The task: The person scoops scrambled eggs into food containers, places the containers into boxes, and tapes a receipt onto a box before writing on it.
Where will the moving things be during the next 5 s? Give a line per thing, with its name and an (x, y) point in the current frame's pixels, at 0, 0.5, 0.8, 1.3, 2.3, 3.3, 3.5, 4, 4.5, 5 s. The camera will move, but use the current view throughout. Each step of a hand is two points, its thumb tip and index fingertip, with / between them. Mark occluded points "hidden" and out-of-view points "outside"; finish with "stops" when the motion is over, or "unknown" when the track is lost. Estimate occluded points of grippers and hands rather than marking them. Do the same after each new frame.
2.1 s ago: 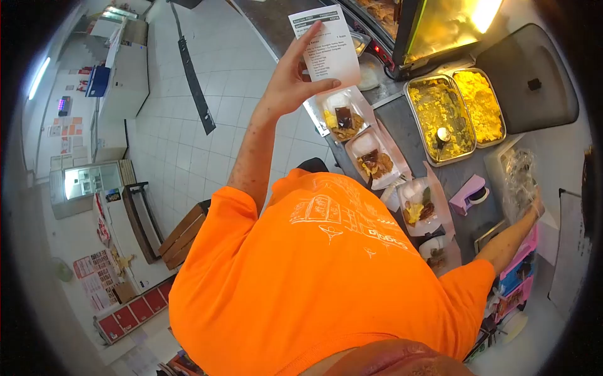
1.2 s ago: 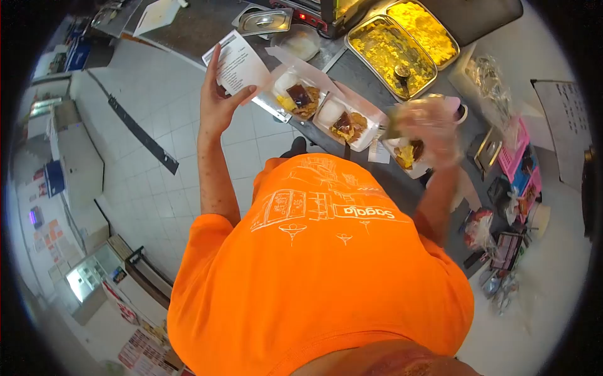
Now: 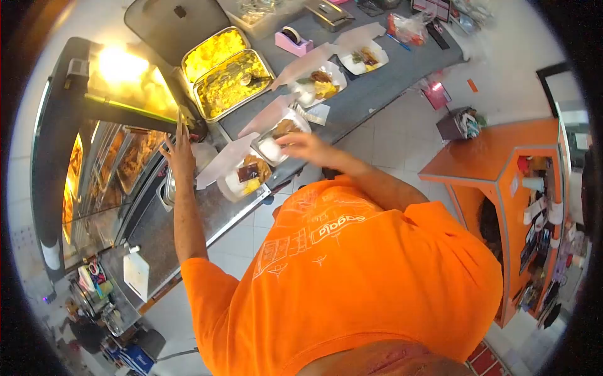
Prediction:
white printed receipt: (179, 127) (259, 158) (295, 167) (291, 164) (295, 158) (295, 158) (295, 158) (295, 158) (295, 158) hidden
white printed receipt: (317, 114) (317, 114) (317, 114) (317, 114) (380, 96) (396, 64) stops
blue pen: (399, 41) (399, 41) (399, 41) (399, 41) (399, 41) (414, 63) (408, 65) (414, 67) (396, 61) (396, 61)
small green sauce packet: (248, 137) (258, 139) (264, 141) (264, 141) hidden hidden hidden hidden hidden hidden
left hand: (188, 153)/(181, 127) (267, 167)/(253, 162) (299, 166)/(286, 178) (293, 153)/(283, 170) (393, 108)/(385, 97) (405, 74)/(394, 61) (406, 75)/(394, 61) (407, 76)/(394, 61) (405, 75)/(396, 65) (425, 63)/(419, 57)
right hand: (286, 151)/(277, 143) (392, 70)/(392, 72) (368, 72)/(367, 73) (399, 52)/(400, 49) (405, 29)/(408, 32) (414, 54)/(411, 58) (410, 58)/(404, 64) (412, 62)/(408, 61) (425, 19)/(420, 16) outside

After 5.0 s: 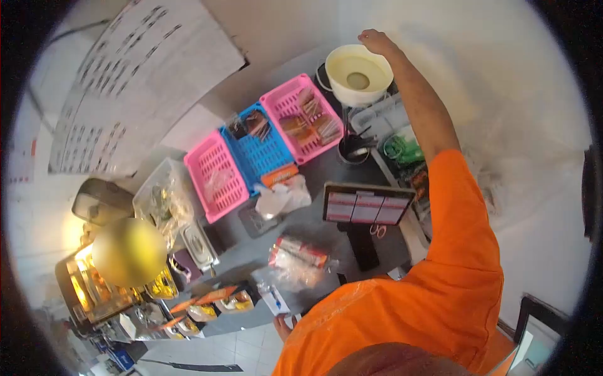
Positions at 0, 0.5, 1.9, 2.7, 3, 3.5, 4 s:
white power cord with plug: hidden hidden (300, 44) (241, 52) (243, 52) (243, 53) (248, 50)
left hand: (293, 318)/(285, 314) (299, 323)/(291, 321) (299, 306)/(288, 303) (285, 300)/(276, 298) (281, 296)/(272, 295) (277, 295)/(270, 294) (279, 302)/(272, 302)
right hand: (364, 45)/(368, 40) (385, 90)/(384, 87) (335, 15)/(338, 10) (251, 48)/(255, 44) (253, 51)/(265, 49) (242, 58)/(251, 54) (244, 55)/(255, 51)

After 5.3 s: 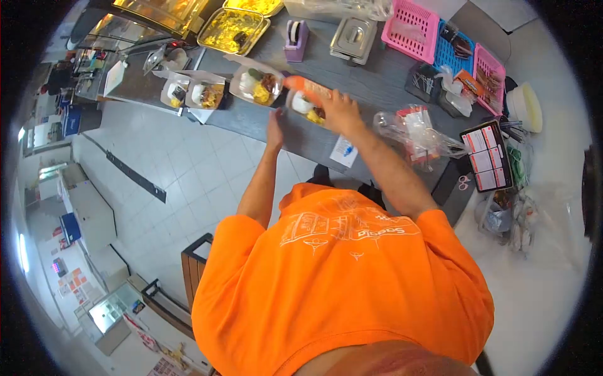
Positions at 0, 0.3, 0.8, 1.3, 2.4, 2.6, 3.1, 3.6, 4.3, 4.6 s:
orange Mang Katsu food box: (310, 102) (320, 105) (331, 100) (322, 104) (307, 109) (301, 114) (281, 119) (277, 102) (327, 101) (339, 97)
left hand: (272, 112)/(280, 109) (267, 84)/(273, 86) (318, 99)/(307, 88) (292, 91)/(296, 96) (297, 130)/(306, 112) (287, 135)/(294, 118) (271, 141)/(275, 123) (273, 129)/(274, 105) (277, 114)/(274, 102) (234, 94)/(231, 86)
right hand: (329, 118)/(320, 93) (333, 129)/(318, 114) (348, 101)/(354, 96) (349, 94)/(350, 96) (311, 95)/(312, 89) (296, 42)/(297, 46) (290, 59)/(291, 59) (303, 77)/(304, 84) (332, 101)/(348, 100) (260, 67)/(265, 42)

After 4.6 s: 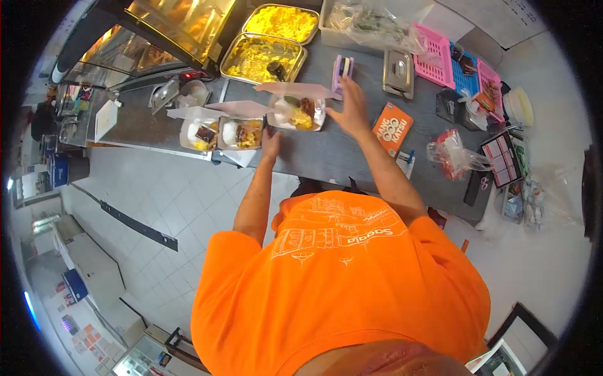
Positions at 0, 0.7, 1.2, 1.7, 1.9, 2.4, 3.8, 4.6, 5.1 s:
white printed receipt: (404, 164) (404, 164) (404, 164) (404, 164) (404, 164) (404, 164) (404, 164) (404, 164) (385, 142)
orange Mang Katsu food box: (391, 129) (391, 129) (391, 129) (391, 129) (391, 129) (391, 129) (391, 129) (348, 165) hidden
orange Mang Katsu food box: (297, 111) (325, 127) (325, 132) (324, 132) (328, 131) (325, 135) (332, 115) (344, 152) (333, 155)
left hand: (282, 132)/(272, 123) (311, 123)/(304, 115) (296, 121)/(300, 125) (301, 129)/(298, 119) (309, 138)/(321, 119) (309, 154)/(327, 140) (335, 140)/(337, 114) (346, 151)/(341, 139) (328, 149)/(318, 137)
right hand: (334, 106)/(344, 80) (347, 129)/(354, 124) (350, 123)/(352, 124) (344, 136)/(350, 121) (345, 151)/(340, 136) (344, 151)/(340, 141) (342, 133)/(349, 144) (371, 167)/(373, 146) (377, 163)/(380, 154)

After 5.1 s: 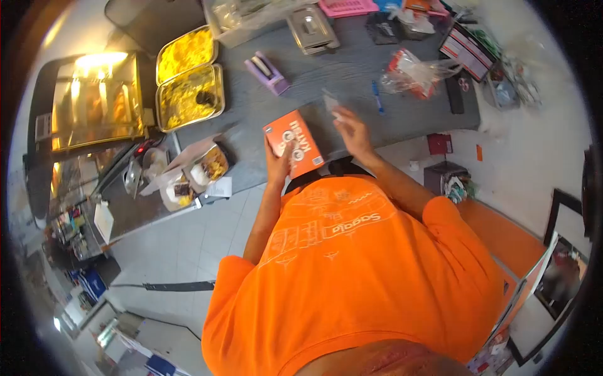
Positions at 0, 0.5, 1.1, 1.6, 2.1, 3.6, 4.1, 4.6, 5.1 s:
white printed receipt: (220, 189) (220, 189) (220, 189) (220, 189) (220, 189) (264, 133) (263, 114) stops
white printed receipt: (333, 103) (293, 142) (296, 146) (295, 148) (362, 96) (387, 68) stops
orange Mang Katsu food box: (293, 144) (292, 147) (292, 147) (292, 147) (358, 99) (380, 72) stops
blue pen: (377, 97) (377, 97) (377, 97) (377, 97) hidden (279, 144) (279, 149) (289, 137) (270, 111)
left hand: (283, 143)/(270, 136) (289, 162)/(284, 142) (288, 162)/(283, 142) (288, 163)/(281, 142) (355, 113)/(336, 87) (267, 150)/(255, 134) (270, 151)/(256, 135) (271, 150)/(255, 135) (212, 197)/(204, 196)
right hand: (334, 130)/(333, 119) (273, 77)/(275, 78) (275, 115)/(285, 116) (283, 118)/(281, 105) (390, 105)/(392, 97) (278, 137)/(280, 143) (275, 143)/(277, 147) (277, 135)/(279, 137) (202, 148)/(179, 138)

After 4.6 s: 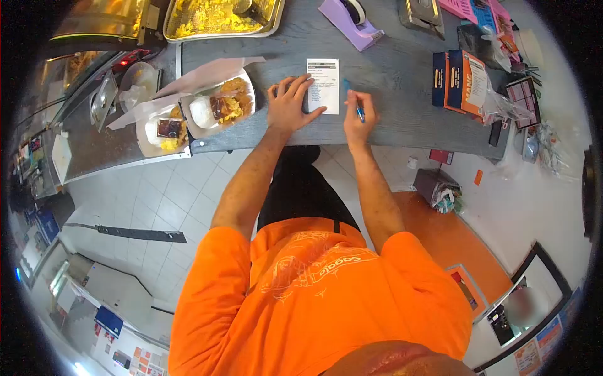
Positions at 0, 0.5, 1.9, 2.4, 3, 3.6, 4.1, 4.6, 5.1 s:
orange Mang Katsu food box: (220, 104) (220, 104) (268, 94) (271, 95) (278, 93) (259, 72) (249, 92) (252, 88) (248, 93)
orange Mang Katsu food box: (163, 130) (163, 130) (163, 130) (163, 130) (163, 130) (163, 130) (163, 130) (166, 123) (190, 110)
blue pen: (355, 102) (338, 60) stops
left hand: (324, 108)/(310, 81) (214, 148)/(202, 145) (228, 106)/(231, 96) (246, 122)/(254, 85) (267, 126)/(275, 96) (271, 112)/(255, 76) (262, 123)/(239, 93) (127, 120)/(119, 120) (158, 143)/(149, 137)
right hand: (347, 94)/(346, 97) (243, 71)/(215, 41) (299, 76)/(299, 74) (297, 98)/(289, 79) (361, 41)/(367, 32) (380, 49)/(382, 51) (269, 107)/(288, 112) (227, 89)/(233, 56) (175, 125)/(178, 105)

